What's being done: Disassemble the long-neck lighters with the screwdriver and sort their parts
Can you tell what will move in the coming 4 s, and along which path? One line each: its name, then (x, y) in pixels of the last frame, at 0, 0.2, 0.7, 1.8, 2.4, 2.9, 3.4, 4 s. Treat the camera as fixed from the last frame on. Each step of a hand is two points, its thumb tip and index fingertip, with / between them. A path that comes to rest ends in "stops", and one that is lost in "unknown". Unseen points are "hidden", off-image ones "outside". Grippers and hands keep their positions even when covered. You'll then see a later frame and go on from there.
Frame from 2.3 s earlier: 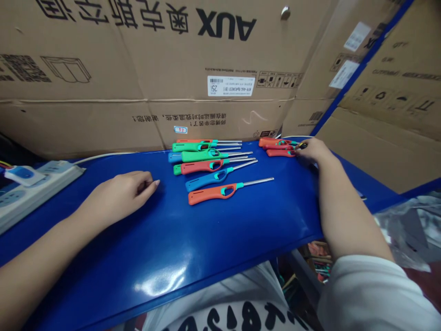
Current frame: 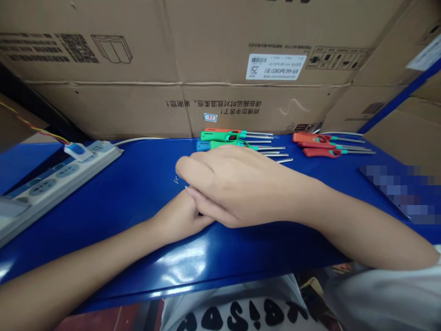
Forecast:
black and yellow screwdriver: (212, 174) (211, 178) hidden (214, 169) (215, 175) (214, 169) (221, 179) (217, 175)
right hand: (196, 187)/(194, 184) (194, 177)/(205, 173) (196, 173)/(203, 167) (200, 170)/(204, 164) (203, 176)/(201, 170) (203, 169)/(199, 162) (208, 159)/(202, 143) (208, 169)/(201, 157)

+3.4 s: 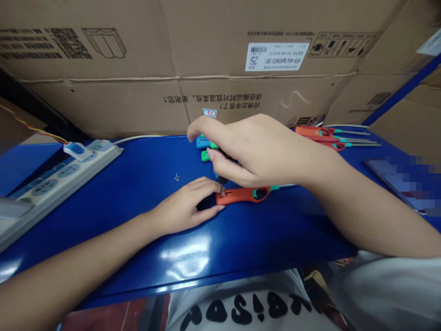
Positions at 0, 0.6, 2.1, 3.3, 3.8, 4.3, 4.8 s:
black and yellow screwdriver: (220, 175) (217, 170) (218, 164) (212, 166) (208, 163) (251, 160) (262, 189)
orange long-neck lighter: (249, 195) (239, 198) (248, 196) (245, 198) (244, 200) (250, 193) (248, 191)
left hand: (223, 206)/(228, 197) (222, 207)/(229, 191) (222, 208)/(228, 190) (223, 206)/(229, 190) (223, 205)/(227, 192) (221, 196)/(221, 199) (224, 190)/(214, 195)
right hand: (207, 154)/(201, 138) (206, 165)/(199, 153) (203, 169)/(203, 161) (200, 168)/(197, 157) (197, 172)/(198, 157) (242, 169)/(246, 171) (262, 198)/(263, 199)

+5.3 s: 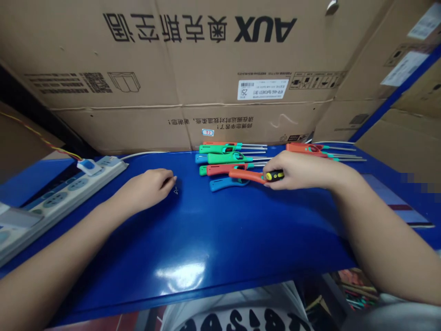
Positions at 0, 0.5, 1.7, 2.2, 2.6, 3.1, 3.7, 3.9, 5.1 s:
black and yellow screwdriver: (275, 175) (255, 181) (248, 180) (253, 167) (259, 170) (257, 174) (253, 174) (253, 174) hidden
orange long-neck lighter: (256, 177) (251, 229) stops
blue long-neck lighter: (233, 182) (231, 182) (242, 207) (242, 207) (242, 209) stops
red long-neck lighter: (228, 169) (228, 169) (231, 188) (237, 191) (240, 195) stops
green long-neck lighter: (204, 170) (204, 170) (223, 177) (231, 184) stops
green long-neck lighter: (230, 158) (230, 158) (230, 158) (228, 167) (230, 173) (233, 171) (233, 166) (233, 166) hidden
blue long-neck lighter: (203, 158) (203, 158) (203, 158) (203, 158) (203, 158) (203, 158) (221, 157) stops
left hand: (177, 178)/(168, 188) (173, 179)/(164, 187) (224, 241)/(238, 210) (227, 240)/(235, 201) (227, 241)/(236, 206) (203, 178)/(206, 176) (203, 167)/(210, 166) (200, 168)/(207, 167) (206, 171)/(209, 157)
right hand: (270, 184)/(274, 187) (245, 194)/(241, 191) (240, 183)/(233, 177) (242, 168)/(241, 160) (246, 176)/(246, 175) (251, 176)/(246, 178) (253, 170)/(248, 172) (253, 170)/(248, 172) unknown

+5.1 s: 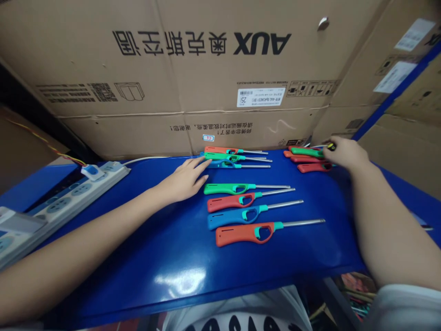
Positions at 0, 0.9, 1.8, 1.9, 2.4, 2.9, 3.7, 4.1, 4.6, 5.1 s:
black and yellow screwdriver: hidden (267, 165) (207, 192) (208, 190) (210, 187) (210, 189) (209, 192) (204, 194) (206, 197) (208, 197)
blue long-neck lighter: (241, 216) (241, 216) (232, 222) (233, 222) (235, 221) (233, 223) (235, 223) (230, 223) (224, 224) (234, 221)
blue long-neck lighter: (225, 165) (232, 177) hidden hidden hidden hidden hidden hidden hidden hidden
green long-neck lighter: (227, 157) (230, 168) hidden hidden hidden hidden hidden hidden hidden hidden
left hand: (207, 176)/(210, 162) (214, 187)/(220, 180) (215, 232)/(220, 217) (214, 232)/(219, 218) (215, 231)/(220, 217) (217, 231)/(221, 217) (217, 232)/(220, 218) (217, 230)/(219, 222) (217, 229)/(219, 220) (217, 229)/(221, 219)

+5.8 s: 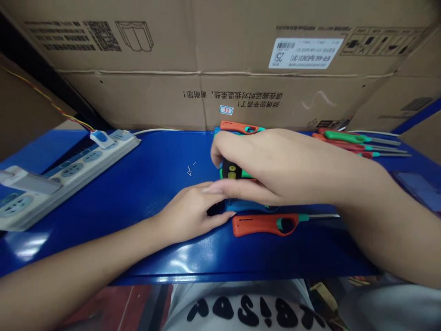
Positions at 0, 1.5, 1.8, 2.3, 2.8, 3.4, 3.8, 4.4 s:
black and yellow screwdriver: (232, 172) (231, 173) (232, 174) (228, 171) (235, 176) (233, 171) (252, 128) (232, 139)
blue long-neck lighter: (252, 205) (232, 208) (233, 208) (236, 208) (237, 208) (240, 208) (263, 204) (265, 203)
left hand: (233, 212)/(238, 200) (233, 212)/(233, 203) (232, 212)/(233, 203) (231, 213)/(232, 206) (232, 213)/(233, 207) (233, 213)/(230, 208) (234, 210)/(233, 207) (234, 206)/(227, 210)
right hand: (218, 176)/(221, 164) (218, 183)/(220, 173) (215, 181)/(218, 170) (219, 175)/(209, 159) (220, 181)/(221, 173) (222, 181)/(221, 171) (239, 107)/(249, 123) (223, 130)/(227, 136)

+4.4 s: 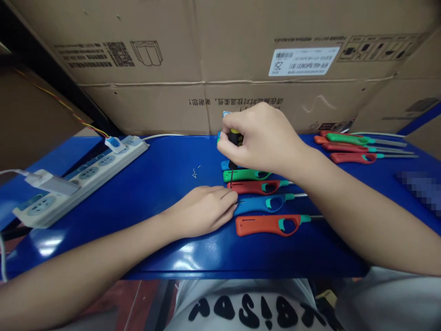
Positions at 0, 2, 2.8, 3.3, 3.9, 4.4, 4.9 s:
black and yellow screwdriver: (234, 143) hidden (234, 155) stops
left hand: (237, 206)/(230, 210) (205, 169)/(209, 160) (200, 158)/(210, 156) (206, 173)/(217, 160) (200, 169)/(213, 161) (233, 192)/(234, 180) (234, 192)/(234, 185)
right hand: (226, 135)/(229, 140) (221, 157)/(226, 153) (224, 161)/(225, 153) (227, 157)/(226, 150) (227, 163)/(225, 151) (225, 158)/(222, 150) (221, 155)/(221, 149)

